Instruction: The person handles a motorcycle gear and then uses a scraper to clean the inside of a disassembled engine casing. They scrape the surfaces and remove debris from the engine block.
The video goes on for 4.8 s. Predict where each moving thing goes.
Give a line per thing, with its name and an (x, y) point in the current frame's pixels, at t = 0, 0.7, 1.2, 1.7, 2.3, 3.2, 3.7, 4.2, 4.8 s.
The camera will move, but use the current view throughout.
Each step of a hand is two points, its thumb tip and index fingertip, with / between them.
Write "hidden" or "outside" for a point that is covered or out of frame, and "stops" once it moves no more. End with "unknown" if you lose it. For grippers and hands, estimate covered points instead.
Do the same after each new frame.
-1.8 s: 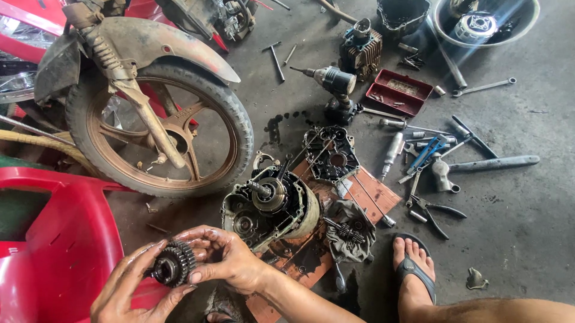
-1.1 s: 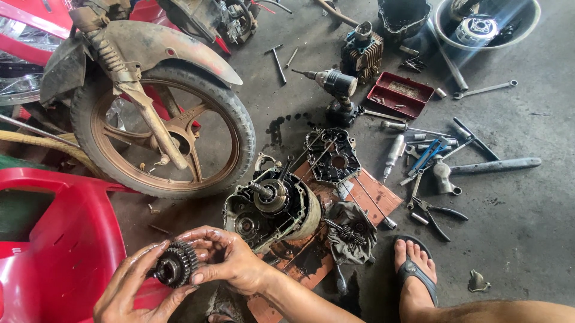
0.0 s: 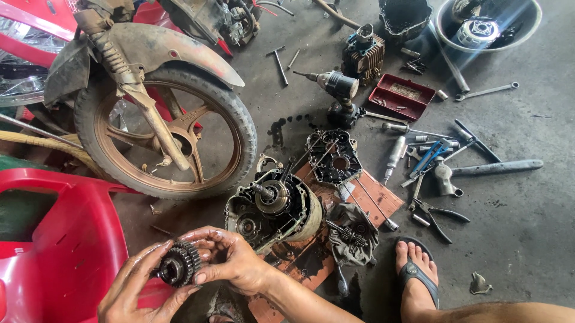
small dark steel gear: (172, 267) (173, 268) (173, 267) (175, 267) (183, 273) (169, 259) stops
larger steel gear with slots: (185, 260) (186, 260) (186, 260) (187, 260) (199, 265) (213, 241) (214, 239) (213, 237) (206, 241)
left hand: (195, 288)/(167, 249) (194, 288)/(167, 248) (195, 288)/(167, 249) (198, 289)/(171, 247) (204, 296)/(182, 255) (157, 286)/(160, 251) (159, 285)/(167, 243) (173, 289)/(165, 246) (171, 289)/(158, 245)
right hand: (199, 282)/(186, 241) (198, 282)/(185, 241) (199, 282)/(186, 240) (201, 281)/(188, 240) (215, 289)/(197, 245) (235, 244)/(214, 232) (231, 240)/(214, 226) (231, 238)/(215, 226) (226, 248)/(213, 229)

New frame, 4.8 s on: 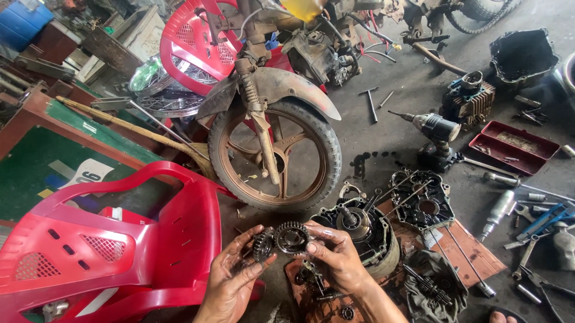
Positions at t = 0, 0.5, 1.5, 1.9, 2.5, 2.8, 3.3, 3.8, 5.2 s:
small dark steel gear: (263, 245) (273, 255) (274, 261) (284, 259) (292, 265) (291, 265) (292, 268) (282, 260) hidden
larger steel gear with slots: (292, 238) (311, 252) (316, 259) (302, 251) (301, 261) (300, 259) (301, 264) (289, 256) hidden
left hand: (260, 268)/(256, 231) (273, 281)/(269, 238) (272, 289)/(272, 243) (292, 282)/(277, 242) (294, 288)/(295, 250) (303, 287)/(290, 248) (295, 287)/(299, 248) (277, 272)/(277, 224) unknown
right hand: (307, 248)/(299, 230) (304, 249)/(294, 233) (313, 258)/(300, 243) (290, 256)/(284, 236) (290, 264)/(289, 246) (290, 266)/(288, 247) (295, 254)/(291, 247) (285, 264)/(288, 251) (462, 244)/(441, 243)

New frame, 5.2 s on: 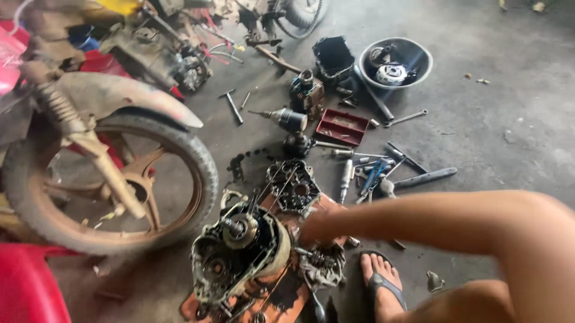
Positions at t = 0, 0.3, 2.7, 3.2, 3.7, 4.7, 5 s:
blue utility knife scraper: (371, 179) (371, 179) (298, 247) (301, 252) (308, 272) (278, 274) (279, 274)
right hand: (319, 234)/(306, 240) (341, 193)/(340, 193) (307, 266)/(295, 247) (308, 262)/(315, 273) (319, 296)/(306, 264) (286, 277)/(271, 264) (288, 276)/(272, 265)

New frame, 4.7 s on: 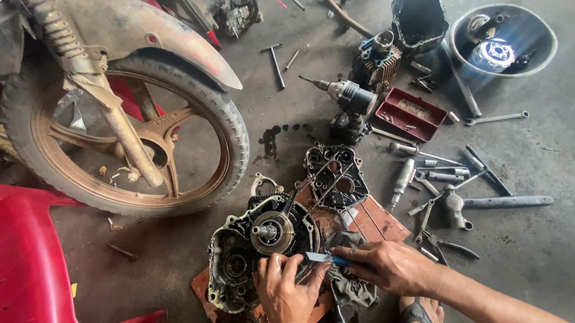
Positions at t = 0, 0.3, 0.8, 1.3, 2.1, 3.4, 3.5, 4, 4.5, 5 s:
blue utility knife scraper: (340, 261) (340, 260) (339, 251) (336, 244) (341, 251) (331, 233) (333, 223) (333, 236) (332, 238) (329, 230)
left hand: (330, 262)/(303, 265) (329, 261)/(302, 269) (326, 253)/(300, 272) (323, 248)/(300, 271) (324, 253)/(305, 262) (313, 250)/(303, 261) stops
right hand: (354, 270)/(335, 249) (354, 268)/(336, 249) (354, 260)/(337, 239) (344, 260)/(332, 228) (355, 264)/(335, 242) (331, 241)/(316, 220) (331, 232)/(322, 209) (334, 243)/(320, 225) (333, 244)/(320, 228) (334, 236)/(316, 222)

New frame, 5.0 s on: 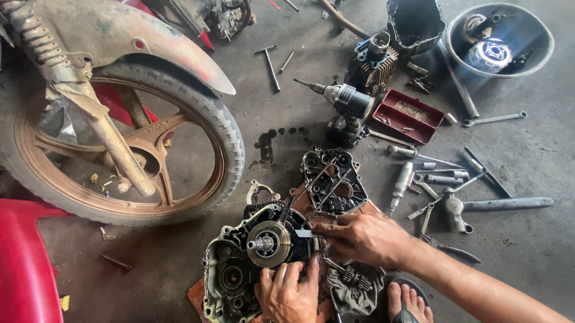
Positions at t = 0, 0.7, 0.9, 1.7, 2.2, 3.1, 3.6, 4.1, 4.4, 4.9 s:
blue utility knife scraper: (328, 235) (330, 236) (330, 238) (331, 236) (345, 247) (347, 237) (346, 245) (346, 254) (345, 258) (347, 272)
left hand: (315, 258)/(303, 272) (317, 257)/(304, 270) (314, 259)/(304, 271) (317, 257)/(305, 273) (324, 264)/(306, 259) (285, 261)/(283, 254) stops
right hand: (334, 242)/(315, 227) (334, 242)/(316, 225) (334, 242)/(314, 228) (332, 240)/(316, 227) (353, 253)/(335, 238) (322, 237)/(321, 229) (319, 248)/(334, 250) (318, 255)/(334, 258) (320, 257)/(334, 261) (322, 268)/(326, 270)

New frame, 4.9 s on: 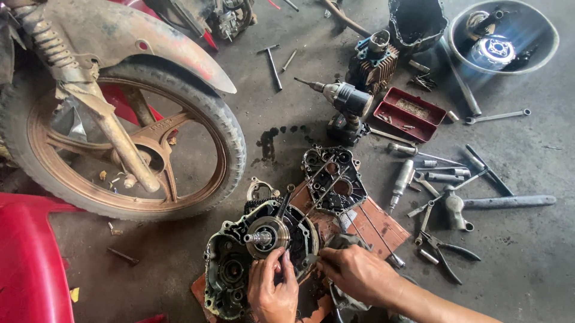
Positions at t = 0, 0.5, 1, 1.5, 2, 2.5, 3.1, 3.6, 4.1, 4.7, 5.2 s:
left hand: (285, 255)/(282, 249) (309, 268)/(309, 260) (309, 272)/(305, 272) (287, 276)/(284, 272) (291, 277)/(289, 273) (292, 279)/(290, 275) (290, 278)/(288, 275) (291, 278)/(289, 275) (293, 279)/(290, 275) (303, 268)/(297, 253) (305, 269)/(304, 262)
right hand: (321, 263)/(325, 265) (328, 271)/(330, 269) (336, 264)/(347, 265) (319, 259)/(328, 260) (321, 265)/(332, 265) (318, 259)/(331, 263) (325, 261)/(333, 262) (323, 262)/(335, 268) (323, 260)/(336, 267) (318, 263)/(319, 265) (321, 271)/(323, 271)

